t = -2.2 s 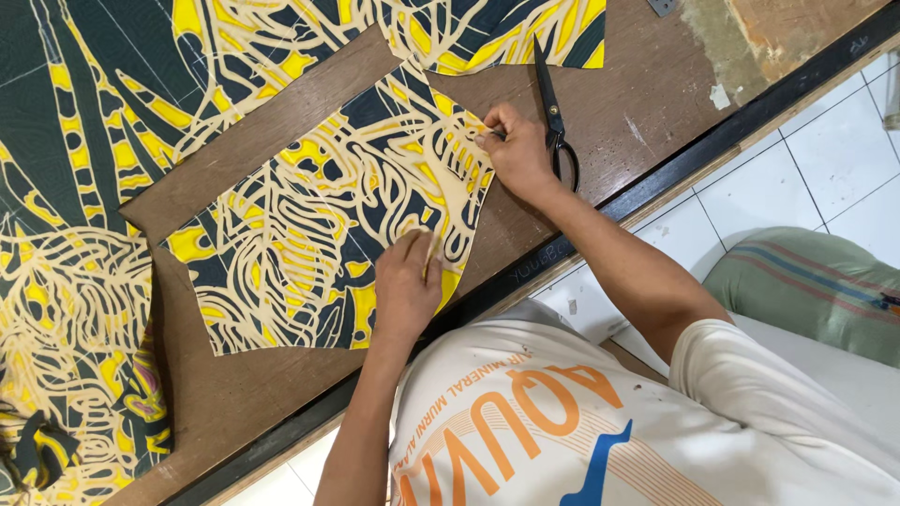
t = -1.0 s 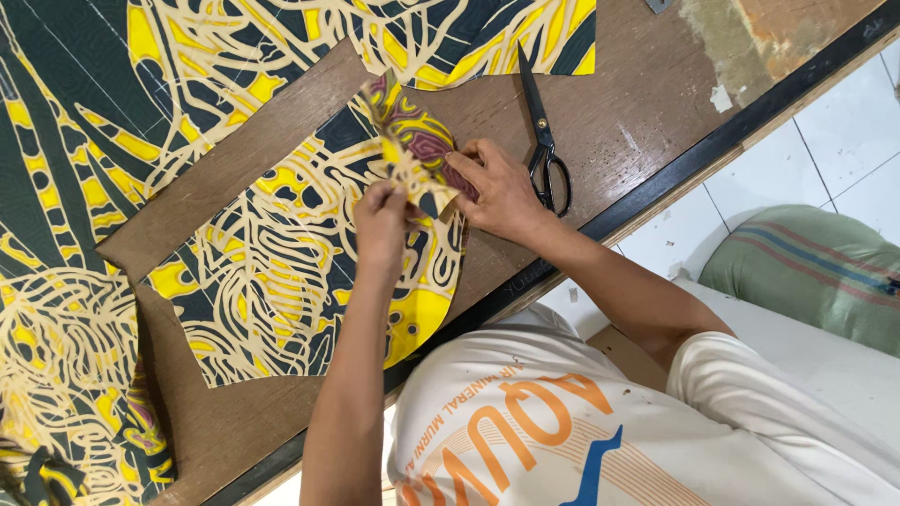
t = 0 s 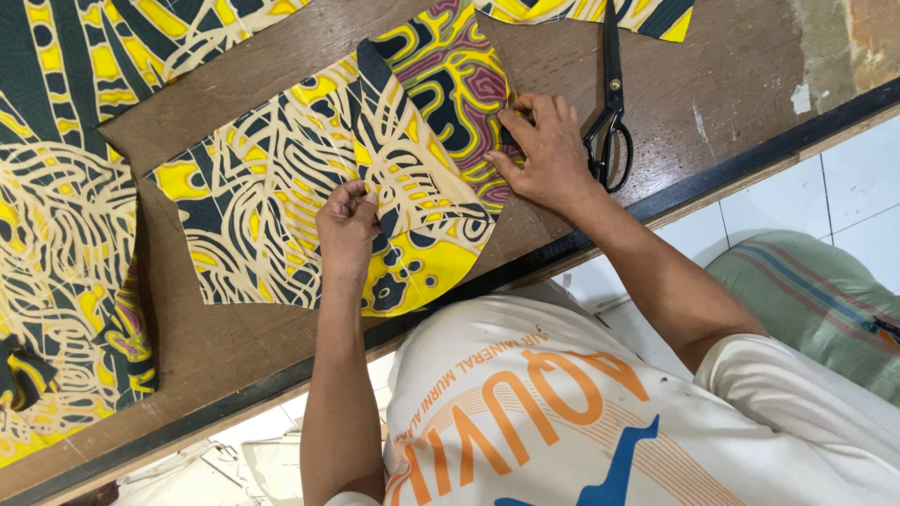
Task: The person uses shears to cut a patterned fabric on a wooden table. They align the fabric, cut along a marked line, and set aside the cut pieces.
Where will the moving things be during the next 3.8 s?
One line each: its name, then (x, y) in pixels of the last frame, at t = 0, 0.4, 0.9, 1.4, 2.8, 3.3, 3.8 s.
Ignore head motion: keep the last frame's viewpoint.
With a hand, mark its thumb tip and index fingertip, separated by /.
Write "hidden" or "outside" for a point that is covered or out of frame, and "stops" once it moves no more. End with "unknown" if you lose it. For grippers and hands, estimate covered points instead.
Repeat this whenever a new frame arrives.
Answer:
cut patterned fabric sleeve piece: (342, 179) (338, 179) (334, 177) (341, 183) (335, 186) (331, 185) (286, 190)
left hand: (374, 192)/(374, 186) (374, 194)/(368, 171) (375, 198)/(364, 169) (265, 243)/(258, 198) (198, 266)/(182, 253) (194, 271)/(175, 255) (305, 201)/(280, 171)
right hand: (490, 158)/(502, 114) (487, 159)/(500, 117) (485, 161)/(497, 118) (484, 161)/(496, 118) (478, 156)/(487, 113) (477, 157)/(485, 114) (409, 214)/(394, 137)

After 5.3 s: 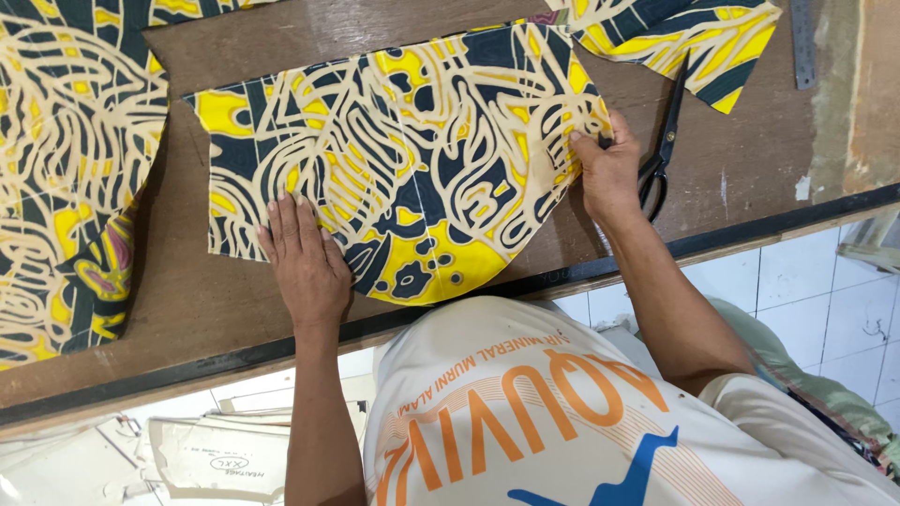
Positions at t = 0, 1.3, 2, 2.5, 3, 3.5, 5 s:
cut patterned fabric sleeve piece: (408, 162) (418, 176) (416, 171) (421, 171) (439, 174) (482, 190) (526, 188)
left hand: (323, 231)/(303, 199) (329, 229)/(315, 195) (334, 223)/(322, 198) (355, 242)/(328, 215) (368, 161)/(357, 135) (436, 106)/(418, 91) (395, 236)/(414, 221)
right hand: (571, 132)/(577, 110) (553, 174)/(558, 153) (549, 179)/(558, 150) (556, 162)/(563, 144) (517, 237)/(528, 207) (498, 263)/(527, 252) (605, 218)/(600, 205)

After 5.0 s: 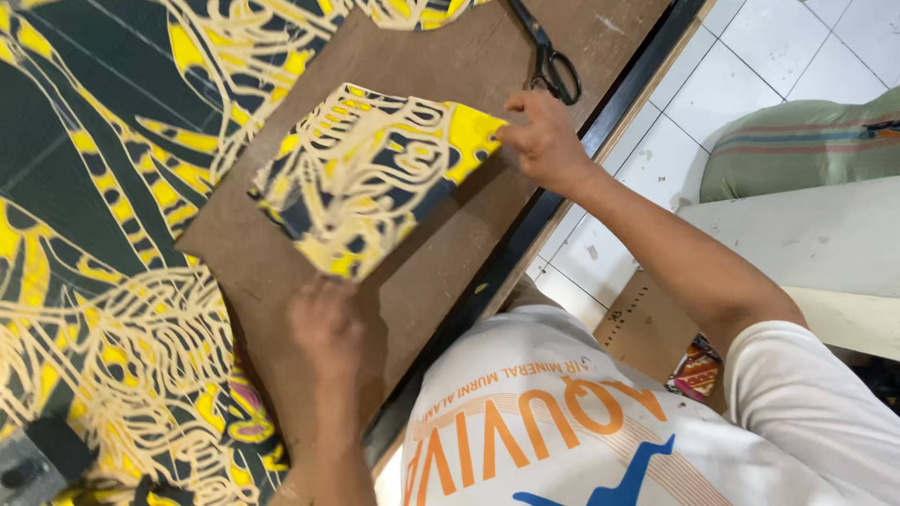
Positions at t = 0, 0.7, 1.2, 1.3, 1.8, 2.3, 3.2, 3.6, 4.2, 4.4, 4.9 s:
cut patterned fabric sleeve piece: (373, 169) (404, 152) (385, 130) (385, 130) (385, 130) (385, 130) (430, 76) (431, 94) (429, 111) stops
black tailor's shears: (540, 39) (540, 39) outside outside (495, 72) (360, 200) (355, 242) stops
bunch of patterned fabric scraps: hidden (114, 485) (114, 485) (114, 485) (114, 485) (114, 485) (114, 485) (99, 492) (135, 465) (190, 417) (352, 281)
left hand: (346, 311)/(349, 284) (395, 288)/(382, 274) (281, 315)/(250, 321) (250, 338)/(208, 356) (218, 383)/(200, 385) (222, 403)/(190, 404) (234, 406)/(202, 406) (178, 449)/(114, 486) (184, 457)/(155, 451) (251, 416)/(230, 405) (365, 310)/(356, 299)
right hand: (515, 142)/(498, 135) (434, 208)/(404, 159) (502, 19)/outside (507, 8)/outside (474, 110)/(463, 60) (354, 244)/(334, 202) (375, 132)/(375, 70) (374, 175)/(363, 116) (381, 278)/(358, 245) (382, 280)/(358, 246) (395, 261)/(372, 232)

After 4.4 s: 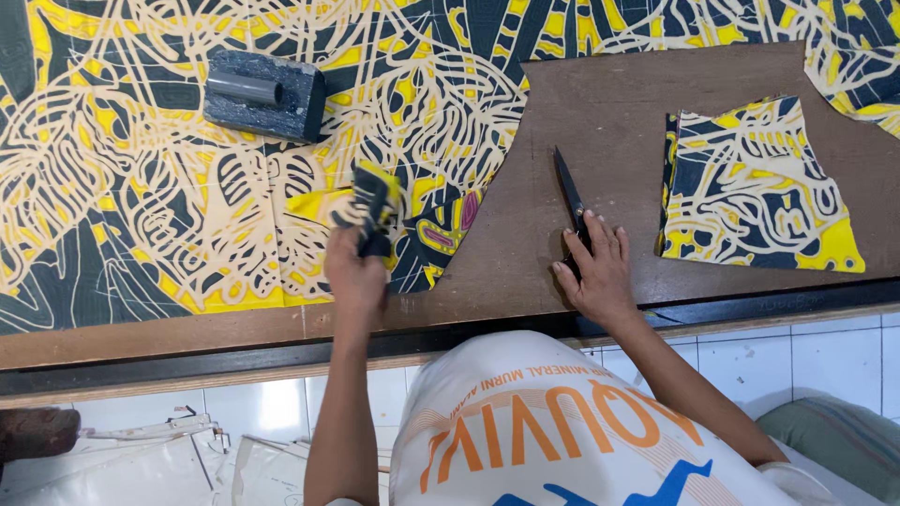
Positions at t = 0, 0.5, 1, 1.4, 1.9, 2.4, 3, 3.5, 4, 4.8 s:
black tailor's shears: (578, 215) (578, 215) (578, 215) (578, 215) (578, 215) (578, 215) (591, 193) (588, 206) (545, 200) (513, 196)
bunch of patterned fabric scraps: (363, 211) (552, 243) (510, 253) (762, 235) hidden hidden hidden hidden hidden hidden
left hand: (369, 251)/(366, 229) (511, 267)/(516, 254) (460, 292)/(476, 266) (409, 227)/(399, 206) (378, 253)/(358, 255) (449, 261)/(445, 235) (466, 261)/(462, 248) (468, 263)/(463, 249) (474, 264)/(471, 252) (480, 265)/(477, 251)
right hand: (549, 261)/(561, 223) (569, 258)/(584, 225) (485, 303)/(484, 256) (724, 257)/(737, 221) outside (571, 276)/(566, 258) (565, 246)/(578, 223) (617, 236)/(617, 227) (575, 219)/(578, 199) (548, 207)/(558, 185)

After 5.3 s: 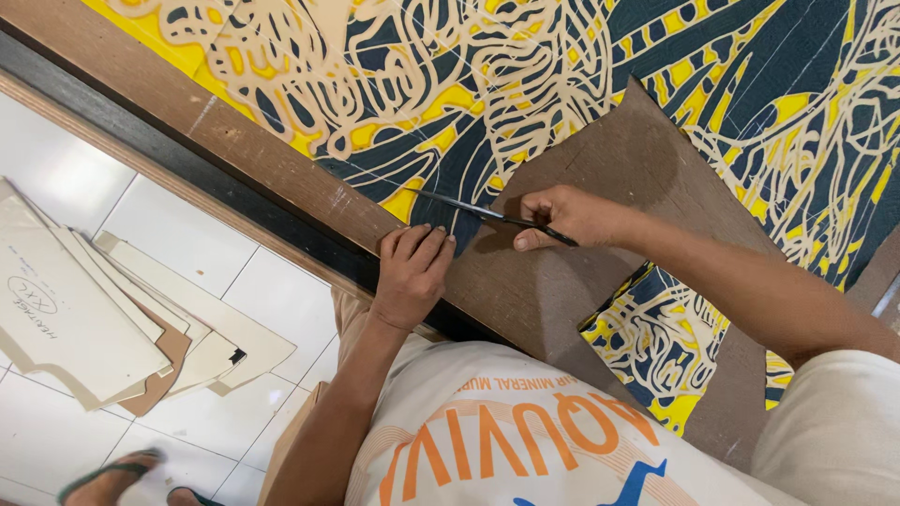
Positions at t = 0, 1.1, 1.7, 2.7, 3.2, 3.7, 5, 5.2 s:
black tailor's shears: (499, 216) (432, 207) (386, 188) (303, 130) (240, 88) (198, 57) (223, 94) (216, 93)
left hand: (440, 255)/(451, 239) (452, 259)/(461, 246) (456, 261)/(465, 244) (465, 262)/(473, 245) (467, 264)/(475, 247) (472, 261)/(476, 247) (131, 27)/outside (143, 44)/(130, 35)
right hand: (516, 247)/(537, 238) (449, 240)/(475, 235) (405, 220)/(432, 224) (322, 161)/(365, 175) (262, 122)/(318, 144) (212, 87)/(272, 115) (242, 136)/(289, 153) (234, 137)/(277, 154)

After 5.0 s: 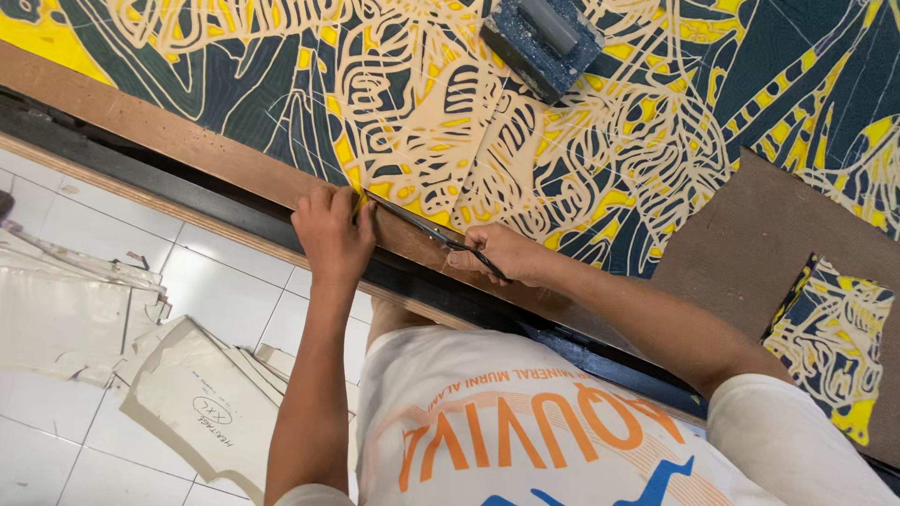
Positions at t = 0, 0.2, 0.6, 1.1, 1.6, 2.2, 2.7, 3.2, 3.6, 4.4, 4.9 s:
black tailor's shears: (439, 235) (434, 237) (429, 239) (416, 234) (391, 222) (356, 203) (348, 196) (388, 171) (368, 132) (321, 101) (434, 177)
thin fabric offcut strip: hidden hidden hidden hidden hidden hidden hidden (318, 179) (316, 181) (302, 173) (284, 229)
left hand: (369, 204)/(354, 193) (372, 212)/(367, 209) (376, 216)/(369, 216) (381, 229)/(373, 223) (381, 246)/(374, 231) (381, 255)/(375, 230) (382, 257)/(373, 236) (368, 244)/(360, 234) (374, 236)/(365, 222) (377, 232)/(369, 222) (250, 262)/(252, 268)
right hand: (449, 259)/(475, 262) (443, 261)/(465, 265) (443, 269)/(468, 271) (423, 260)/(447, 266) (399, 251)/(424, 258) (363, 232)/(386, 244) (353, 225)/(374, 237) (408, 184)/(433, 194) (383, 139)/(417, 151) (345, 117)/(365, 89) (460, 198)/(476, 197)

